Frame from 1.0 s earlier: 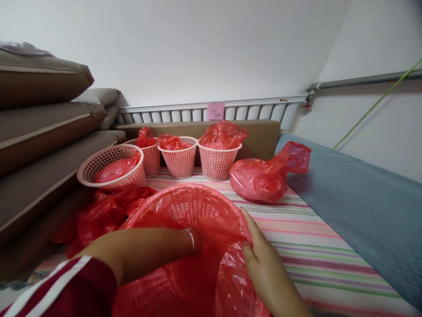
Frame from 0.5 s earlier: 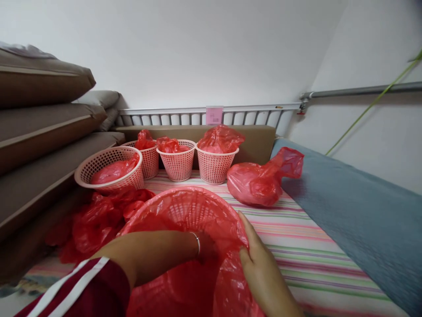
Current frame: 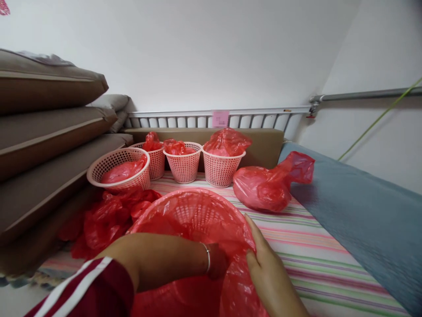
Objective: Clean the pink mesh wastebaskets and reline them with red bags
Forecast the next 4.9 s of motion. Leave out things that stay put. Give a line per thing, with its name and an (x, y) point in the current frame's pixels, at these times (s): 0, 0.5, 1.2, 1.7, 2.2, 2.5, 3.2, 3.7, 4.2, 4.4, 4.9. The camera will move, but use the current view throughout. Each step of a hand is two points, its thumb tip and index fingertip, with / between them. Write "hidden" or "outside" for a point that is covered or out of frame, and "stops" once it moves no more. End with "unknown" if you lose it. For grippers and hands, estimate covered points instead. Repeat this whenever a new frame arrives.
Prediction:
pink mesh wastebasket: (194, 262) (194, 265) (192, 264) (195, 267) (192, 268) (189, 275) (185, 252) (190, 261) (189, 259) (197, 252) (194, 253)
red plastic liner bag: (204, 275) (200, 267) (200, 265) (197, 264) (194, 264) (191, 263) (188, 254) (196, 259) (194, 258) (200, 249) (197, 250)
left hand: (226, 277)/(226, 270) (185, 265)/(187, 258) (205, 253)/(201, 247) (143, 236)/(145, 219) (140, 230)/(140, 210) (144, 233)/(143, 209) (151, 295)/(168, 298) outside/(173, 305) (147, 311)/(155, 278) (121, 279)/(130, 264) (144, 299)/(149, 297)
right hand: (249, 250)/(248, 215) (249, 250)/(247, 215) (250, 254)/(248, 218) (244, 240)/(245, 214) (237, 223)/(235, 209) (246, 230)/(255, 208) outside/(208, 288) outside outside outside outside

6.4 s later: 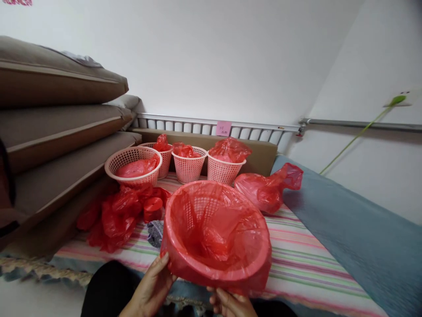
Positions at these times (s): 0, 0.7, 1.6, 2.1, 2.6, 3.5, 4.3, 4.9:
left hand: (172, 253)/(174, 247) (171, 254)/(170, 248) (168, 257)/(173, 249) (179, 268)/(183, 251) (178, 264)/(180, 256) (220, 313)/(229, 283) (231, 305)/(223, 291) (230, 311)/(226, 289)
right hand: (215, 288)/(211, 287) (257, 277)/(251, 267) (249, 274)/(244, 261) unknown

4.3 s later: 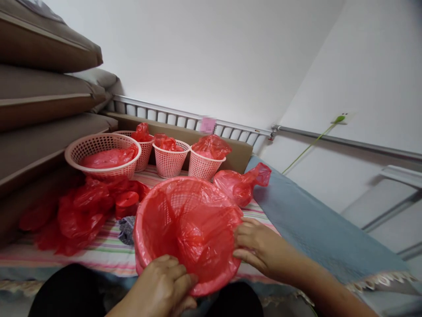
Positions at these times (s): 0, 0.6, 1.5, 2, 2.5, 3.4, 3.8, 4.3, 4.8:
right hand: (232, 253)/(235, 257) (214, 267)/(208, 253) (198, 244)/(191, 229) (201, 206)/(201, 193) (210, 245)/(204, 227) (233, 223)/(238, 211) (228, 197)/(232, 184) (218, 199)/(212, 189) (222, 197)/(214, 194)

